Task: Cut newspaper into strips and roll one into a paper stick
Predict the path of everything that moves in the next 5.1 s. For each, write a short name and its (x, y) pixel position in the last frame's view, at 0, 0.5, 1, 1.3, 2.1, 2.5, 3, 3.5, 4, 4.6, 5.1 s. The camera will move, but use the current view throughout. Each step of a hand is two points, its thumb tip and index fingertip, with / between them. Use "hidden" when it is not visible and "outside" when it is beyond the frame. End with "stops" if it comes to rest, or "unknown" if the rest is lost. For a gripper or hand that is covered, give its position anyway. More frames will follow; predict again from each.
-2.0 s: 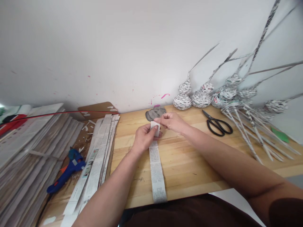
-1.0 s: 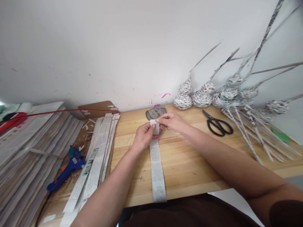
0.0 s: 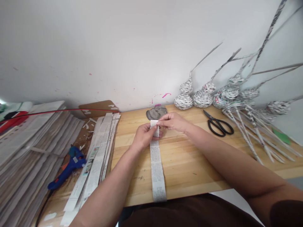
left hand: (161, 125)/(161, 128) (161, 127)/(160, 128) (159, 125)/(160, 128) (159, 125)/(160, 129) (163, 131)/(162, 131) (161, 126)/(161, 129) (164, 129)/(162, 131) (163, 127)/(164, 129) (165, 128)/(165, 131) (167, 130)/(167, 133) (168, 131)/(168, 135)

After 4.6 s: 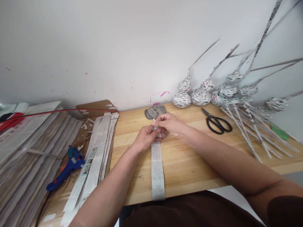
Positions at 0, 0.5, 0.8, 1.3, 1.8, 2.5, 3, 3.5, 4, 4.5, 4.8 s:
newspaper strip rolled into a stick: (157, 160) (157, 160) (157, 160) (154, 158) (154, 158) (155, 158) (154, 158) (154, 154) stops
left hand: (165, 129)/(166, 132) (167, 130)/(167, 133) (166, 129)/(167, 134) (168, 131)/(168, 136) (168, 131)/(168, 137) (170, 132)/(169, 138) (170, 133)/(170, 138) (163, 127)/(164, 131) (162, 126)/(163, 131) (165, 129)/(165, 134) (166, 129)/(167, 134)
right hand: (150, 125)/(158, 124) (152, 124)/(158, 124) (152, 123)/(156, 126) (153, 120)/(160, 122) (153, 122)/(155, 125) (154, 121)/(156, 124) (154, 118)/(160, 121) unknown

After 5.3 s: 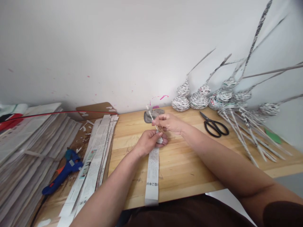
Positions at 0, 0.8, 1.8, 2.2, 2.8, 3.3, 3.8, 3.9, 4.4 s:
newspaper strip rolled into a stick: (154, 155) (155, 154) (154, 154) (153, 154) (152, 152) (164, 144) (165, 139) (165, 140) (163, 141)
grey cloth: (153, 115) (153, 115) (153, 115) (153, 115) (153, 115) (157, 113) (158, 117) (159, 118) (154, 127)
left hand: (166, 132)/(167, 137) (166, 133)/(168, 138) (166, 132)/(167, 138) (166, 132)/(167, 138) (163, 130)/(164, 135) (155, 116)/(154, 113) (162, 109)/(158, 115) (162, 110)/(158, 117) (155, 124)/(154, 129)
right hand: (152, 123)/(156, 125) (152, 123)/(158, 124) (153, 124)/(158, 125) (152, 121)/(154, 124) (151, 127)/(155, 128) (166, 120)/(167, 123) (167, 119)/(165, 121) (167, 119)/(165, 121) (164, 121)/(163, 122)

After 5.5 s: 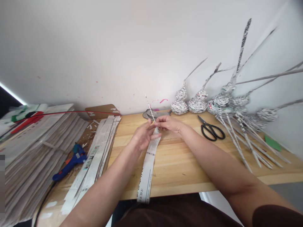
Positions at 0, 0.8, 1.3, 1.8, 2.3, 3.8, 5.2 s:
newspaper strip rolled into a stick: (153, 145) (147, 150) (155, 139) (156, 138) (156, 138) (155, 138) (156, 141)
left hand: (152, 120)/(156, 121) (159, 133)/(159, 135) (160, 134)/(161, 136) (161, 134)/(162, 137) (161, 135)/(162, 135) (159, 133)/(161, 131) (162, 136)/(163, 138)
right hand: (154, 125)/(157, 126) (148, 128)/(152, 128) (147, 126)/(153, 127) (149, 122)/(155, 124) (148, 121)/(153, 125) (160, 120)/(160, 114) (148, 121)/(151, 124)

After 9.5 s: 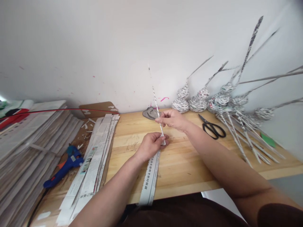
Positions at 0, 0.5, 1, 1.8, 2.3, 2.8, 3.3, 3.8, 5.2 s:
left hand: (167, 137)/(169, 138) (168, 137)/(169, 138) (167, 135)/(168, 136) (165, 134)/(165, 136) (165, 134)/(166, 137) (172, 144)/(174, 148) (167, 138)/(168, 143) (167, 138)/(169, 142) (170, 139)/(171, 143)
right hand: (156, 120)/(159, 122) (156, 122)/(156, 124) (159, 108)/(161, 106) (156, 120)/(151, 124) (157, 121)/(157, 123) (164, 119)/(162, 123) (160, 117)/(165, 124) (160, 117)/(163, 124) (160, 121)/(164, 123)

